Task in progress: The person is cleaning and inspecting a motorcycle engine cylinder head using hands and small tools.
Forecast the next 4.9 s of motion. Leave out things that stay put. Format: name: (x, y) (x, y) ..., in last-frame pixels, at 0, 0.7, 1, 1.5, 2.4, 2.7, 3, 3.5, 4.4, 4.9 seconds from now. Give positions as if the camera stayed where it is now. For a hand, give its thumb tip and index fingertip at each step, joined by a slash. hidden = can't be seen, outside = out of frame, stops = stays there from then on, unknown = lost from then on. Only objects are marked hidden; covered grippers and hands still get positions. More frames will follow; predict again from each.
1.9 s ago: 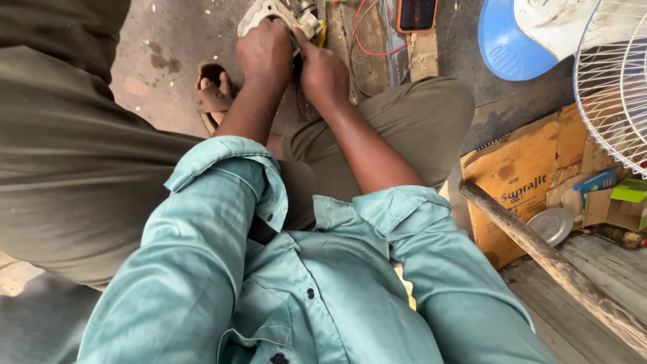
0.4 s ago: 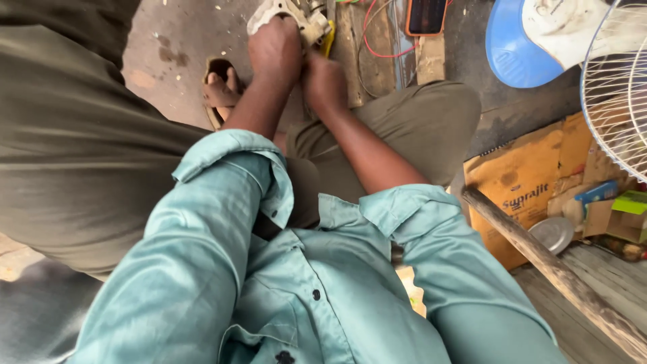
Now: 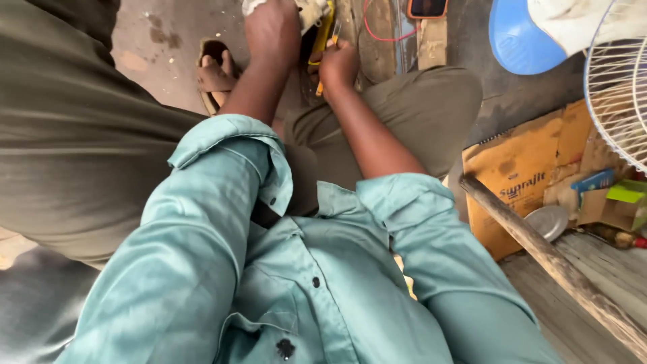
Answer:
thin orange scraper blade: (330, 53) (321, 28) (312, 34) (322, 23) (322, 33) (313, 38) (320, 34) (321, 42) (313, 28) (336, 34)
silver engine cylinder block: (281, 6) (281, 7) (284, 6) (302, 14) (291, 13) (285, 7) (291, 13) (281, 13) (304, 15) (306, 19)
right hand: (329, 41)/(328, 37) (320, 29)/(314, 38) (312, 29)/(309, 37) (321, 29)/(319, 35) (323, 33)/(321, 39) (315, 34)/(315, 36) (319, 30)/(322, 38) (326, 34)/(325, 39) (314, 31)/(318, 39) (327, 37)/(328, 47)

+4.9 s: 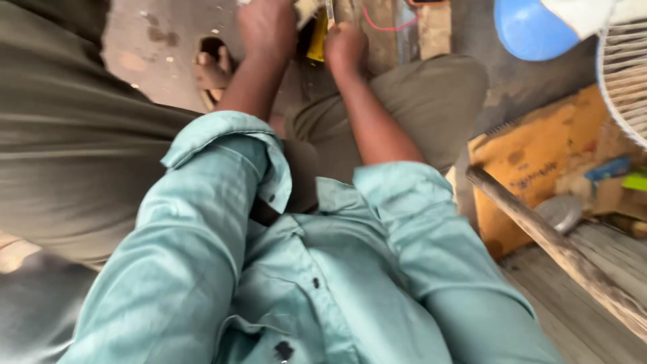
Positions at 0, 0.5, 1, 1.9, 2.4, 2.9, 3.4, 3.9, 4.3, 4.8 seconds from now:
thin orange scraper blade: (332, 22) (325, 19) (315, 31) (317, 21) (313, 21) (311, 28) (308, 33) (305, 38) (312, 29) (308, 29)
silver engine cylinder block: (299, 7) (295, 9) (283, 3) outside outside (275, 2) (275, 6) (275, 3) stops
right hand: (322, 26)/(324, 36) (322, 22)/(325, 30) (312, 27)/(319, 36) (322, 40)/(323, 40) (320, 40)/(320, 40) (317, 36)/(319, 35) (317, 34)/(316, 28) (314, 45)/(313, 41) (316, 37)/(318, 42) (308, 34)/(313, 42)

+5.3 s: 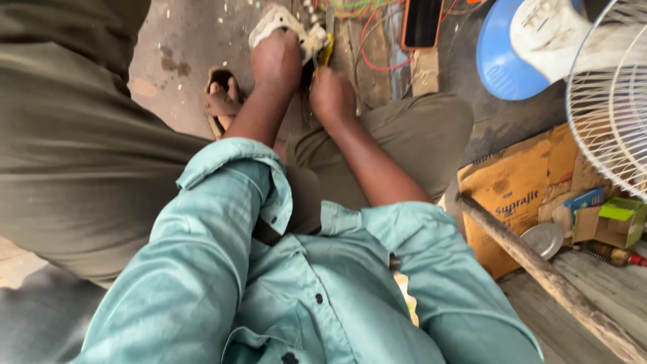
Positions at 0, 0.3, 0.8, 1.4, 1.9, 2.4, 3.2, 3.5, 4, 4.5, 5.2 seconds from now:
thin orange scraper blade: (316, 70) (316, 73) (317, 66) (319, 61) (313, 60) (315, 68) (312, 63) (312, 58) (318, 74) (317, 65) (317, 67)
left hand: (288, 37)/(286, 47) (287, 48)/(287, 48) (286, 51)/(286, 49) (290, 64)/(277, 46) (294, 72)/(277, 44) (302, 73)/(276, 39) (308, 81)/(277, 41) (310, 82)/(275, 35) stops
right hand: (314, 74)/(318, 82) (315, 73)/(319, 80) (314, 67)/(318, 74) (315, 62)/(320, 69) (312, 61)/(318, 69) (314, 68)/(319, 76) (314, 67)/(319, 75) (315, 64)/(318, 69) (316, 68)/(319, 73) stops

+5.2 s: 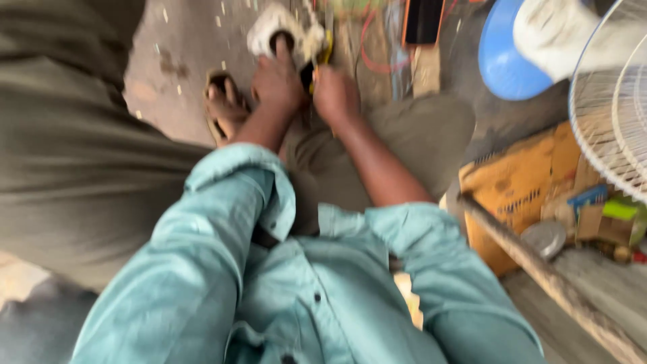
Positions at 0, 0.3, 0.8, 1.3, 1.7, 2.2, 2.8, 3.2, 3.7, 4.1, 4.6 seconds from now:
thin orange scraper blade: (315, 74) (315, 72) (312, 64) (315, 72) (317, 72) (324, 92) (318, 67) (316, 67) (321, 77) (316, 65) (316, 67)
silver engine cylinder block: (283, 37) (280, 37) (280, 40) (280, 41) (281, 40) (280, 42) (279, 43) (280, 45) (287, 61) (283, 46) (281, 39)
left hand: (308, 86)/(274, 37) (306, 93)/(273, 40) (299, 95)/(271, 43) (306, 94)/(270, 39) (306, 97)/(270, 39) (304, 99)/(270, 39) (301, 98)/(270, 42) (300, 95)/(270, 43) (288, 69)/(280, 43) (287, 72)/(275, 54) (283, 51)/(273, 71)
right hand: (316, 75)/(320, 81) (316, 74)/(319, 79) (311, 62)/(316, 71) (317, 74)/(320, 81) (315, 73)/(321, 82) (314, 72)/(313, 87) (314, 69)/(310, 42) (313, 67)/(309, 41) (320, 72)/(313, 51) (316, 65)/(310, 41) (317, 69)/(312, 46)

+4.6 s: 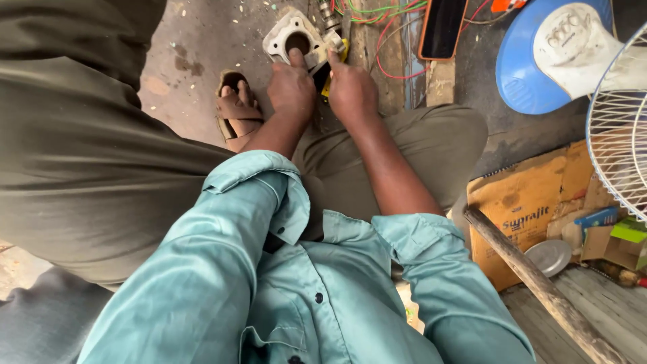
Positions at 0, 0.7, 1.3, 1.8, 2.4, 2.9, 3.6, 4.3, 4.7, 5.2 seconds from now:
thin orange scraper blade: (333, 72) (332, 75) (341, 96) (339, 83) (334, 79) (332, 74) (336, 79) (336, 84) (337, 74) (333, 78)
left hand: (300, 54)/(287, 72) (299, 65)/(292, 52) (300, 65)/(292, 49) (305, 69)/(296, 53) (306, 73)/(296, 46) (307, 69)/(300, 56) (310, 80)/(305, 60) (303, 71)/(299, 57) (305, 73)/(296, 49) (308, 69)/(299, 49)
right hand: (333, 75)/(330, 51) (333, 77)/(327, 55) (344, 101)/(337, 88) (335, 77)/(340, 76) (330, 78)/(337, 84) (330, 71)/(334, 76) (336, 77)/(338, 86) (335, 85)/(339, 91) (335, 73)/(342, 45) (331, 77)/(339, 46)

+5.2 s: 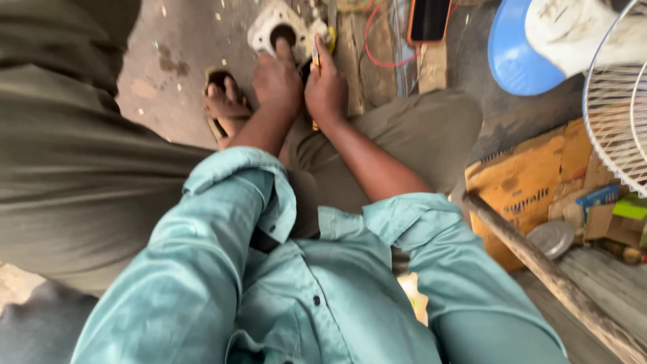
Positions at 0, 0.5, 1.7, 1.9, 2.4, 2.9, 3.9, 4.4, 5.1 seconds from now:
right hand: (313, 66)/(318, 34) (309, 72)/(317, 36) (314, 56)/(318, 23) (312, 61)/(317, 26) (319, 53)/(329, 25) (324, 57)/(333, 30) (315, 54)/(323, 23) (310, 62)/(313, 27) (317, 53)/(322, 22)

